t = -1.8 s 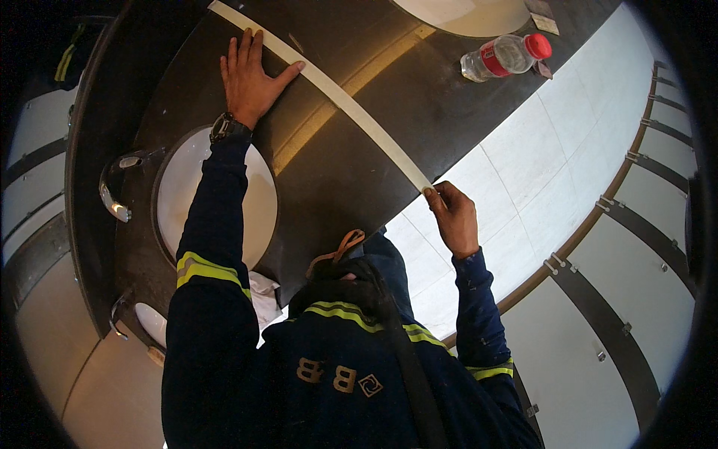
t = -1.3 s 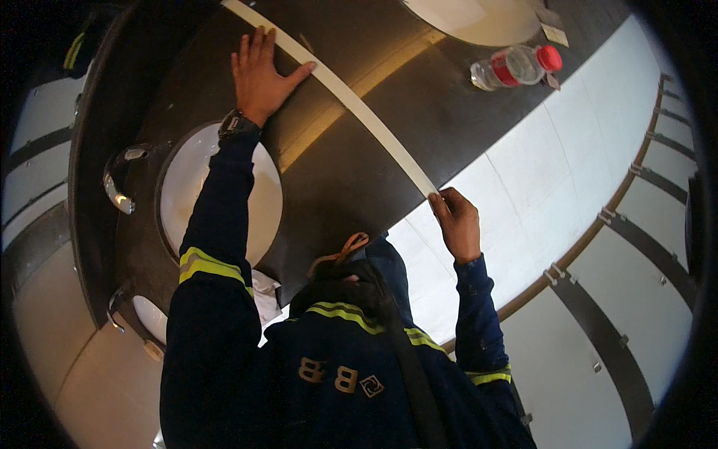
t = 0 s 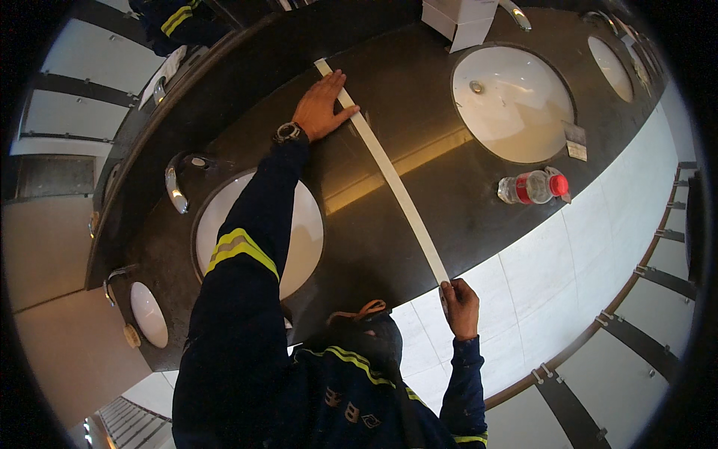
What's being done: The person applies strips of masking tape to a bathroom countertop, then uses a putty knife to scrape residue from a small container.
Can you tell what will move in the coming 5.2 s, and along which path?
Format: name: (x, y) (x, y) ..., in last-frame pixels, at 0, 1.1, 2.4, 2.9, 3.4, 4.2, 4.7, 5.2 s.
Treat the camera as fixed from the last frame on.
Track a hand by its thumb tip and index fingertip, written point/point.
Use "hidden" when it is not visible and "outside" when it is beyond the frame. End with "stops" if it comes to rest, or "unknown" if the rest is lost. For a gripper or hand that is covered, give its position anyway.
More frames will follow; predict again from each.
left hand: (357, 108)/(342, 73) (344, 99)/(321, 66) (339, 93)/(319, 63) (393, 218)/(391, 172) (417, 292)/(434, 254) (416, 276)/(430, 241) (414, 277)/(430, 241) (419, 281)/(433, 244)
right hand: (445, 282)/(445, 290) (443, 282)/(445, 289) (442, 282)/(444, 288) (439, 276)/(441, 282) (438, 276)/(438, 279) (439, 267)/(434, 269) (441, 270)/(437, 273) (448, 277)/(443, 282)

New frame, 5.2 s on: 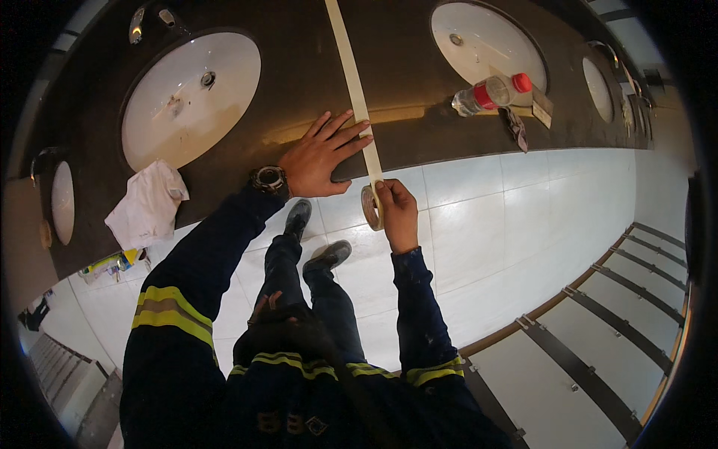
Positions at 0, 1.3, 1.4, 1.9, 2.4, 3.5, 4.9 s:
masking tape roll: (371, 207) (364, 199) (363, 196) (350, 192) (346, 186) (469, 385) (357, 212)
left hand: (345, 179)/(370, 137) (345, 180)/(364, 155) (353, 179)/(370, 152) (366, 168)/(378, 134) (360, 164)/(375, 131) (477, 388)/(497, 371) outside
right hand: (380, 183)/(373, 189) (368, 178)/(364, 181) (368, 176)/(364, 178) (364, 173)/(356, 171) (355, 166)/(349, 166) (451, 385)/(515, 353) (347, 220)/(362, 201)

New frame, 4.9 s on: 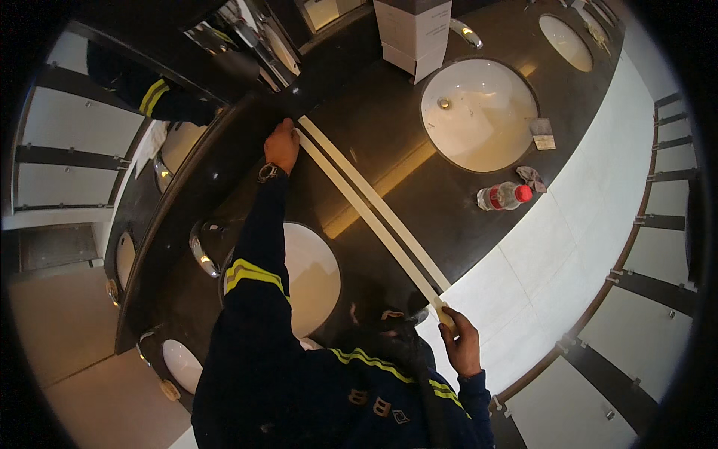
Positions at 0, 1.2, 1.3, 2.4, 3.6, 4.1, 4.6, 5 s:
masking tape roll: (445, 319) (441, 330) (441, 330) (439, 323) (449, 310) (446, 314) (442, 309) (436, 306)
right hand: (441, 327)/(445, 310) (434, 338)/(439, 322) (434, 338)/(439, 322) (433, 332)/(437, 316) (445, 318)/(449, 302) (446, 319)/(446, 307) (447, 314)/(451, 303) (446, 312)/(444, 304)

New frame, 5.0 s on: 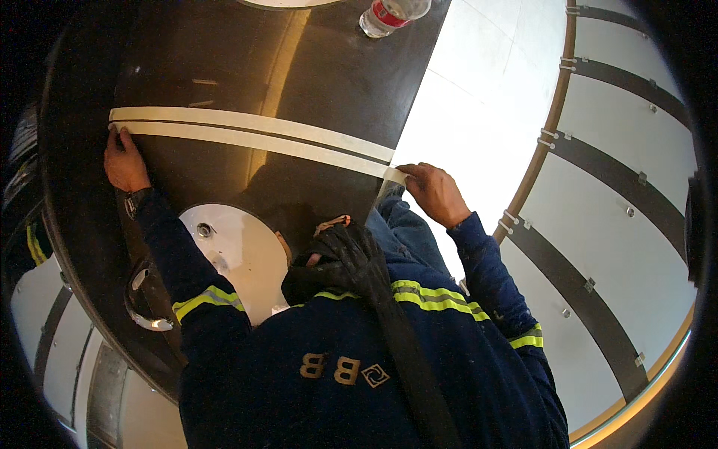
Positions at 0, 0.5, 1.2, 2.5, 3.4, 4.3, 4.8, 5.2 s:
masking tape roll: (394, 180) (392, 177) (391, 178) (412, 177) (409, 173) (409, 173) (396, 166) (391, 166)
left hand: (124, 127)/(112, 126) (124, 126)/(112, 124) (123, 126)/(111, 125) (154, 123)/(135, 112) (143, 129)/(119, 117) (236, 142)/(196, 105) (185, 108)/(140, 101) (401, 195)/(360, 146)
right hand: (410, 180)/(402, 171) (397, 169)/(403, 171) (394, 170)/(402, 175) (402, 166)/(411, 167) (402, 167)/(411, 168) (403, 167)/(412, 168) (389, 164)/(397, 161) (382, 162)/(385, 157)

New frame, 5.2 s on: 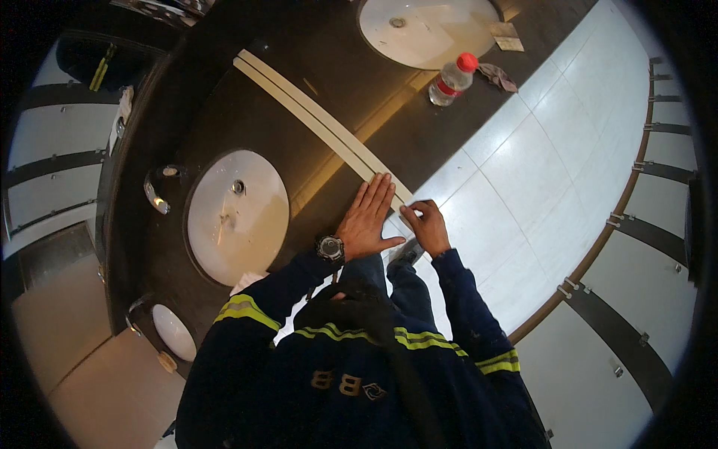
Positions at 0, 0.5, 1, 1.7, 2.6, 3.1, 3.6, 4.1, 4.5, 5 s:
masking tape roll: (408, 219) (399, 212) (393, 209) (384, 216) (423, 137) stops
left hand: (403, 240)/(391, 182) (390, 211)/(382, 178) (389, 203)/(384, 173) (388, 198)/(392, 168) (394, 196)/(382, 155) (312, 85)/(281, 69) (283, 82)/(251, 75) (491, 342)/(492, 339) (460, 359)/(463, 353) (428, 367)/(429, 361)
right hand: (402, 209)/(408, 210) (393, 200)/(390, 197) (387, 198)/(383, 198) (376, 196)/(373, 196) (414, 155)/(404, 143) (486, 224)/(481, 201) (527, 194)/(520, 184) (526, 211)/(522, 204) (533, 259)/(530, 253) (512, 170)/(517, 169)

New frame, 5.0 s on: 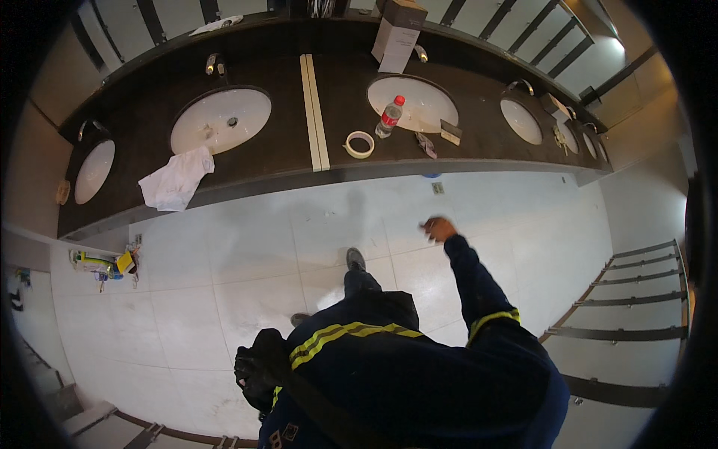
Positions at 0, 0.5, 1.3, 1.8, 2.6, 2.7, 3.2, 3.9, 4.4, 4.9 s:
wide putty knife with wooden handle: (450, 132) (458, 135) (441, 118) (286, 181) (352, 110) (376, 126) (347, 132) (269, 94) (175, 269) (194, 332)
small dirty gray rag: (425, 145) (425, 145) (426, 143) (427, 141) (370, 112) (359, 92) (359, 125) (342, 85) (359, 164) (372, 222)
left hand: (259, 366)/(263, 365) (288, 339)/(289, 340) (329, 200)/(309, 168) (291, 197)/(263, 186) (343, 118)/(338, 118) (357, 129)/(351, 129) (332, 142)/(329, 143) (289, 79)/(274, 81) (160, 300)/(157, 278) (180, 345)/(172, 331)
right hand: (417, 224)/(423, 231) (456, 140)/(474, 145) (441, 135)/(436, 123) (423, 153)/(422, 137) (371, 129)/(367, 116) (364, 111)/(359, 100) (363, 138)/(356, 130) (322, 75)/(305, 69) (364, 147)/(354, 135) (377, 212)/(376, 210)

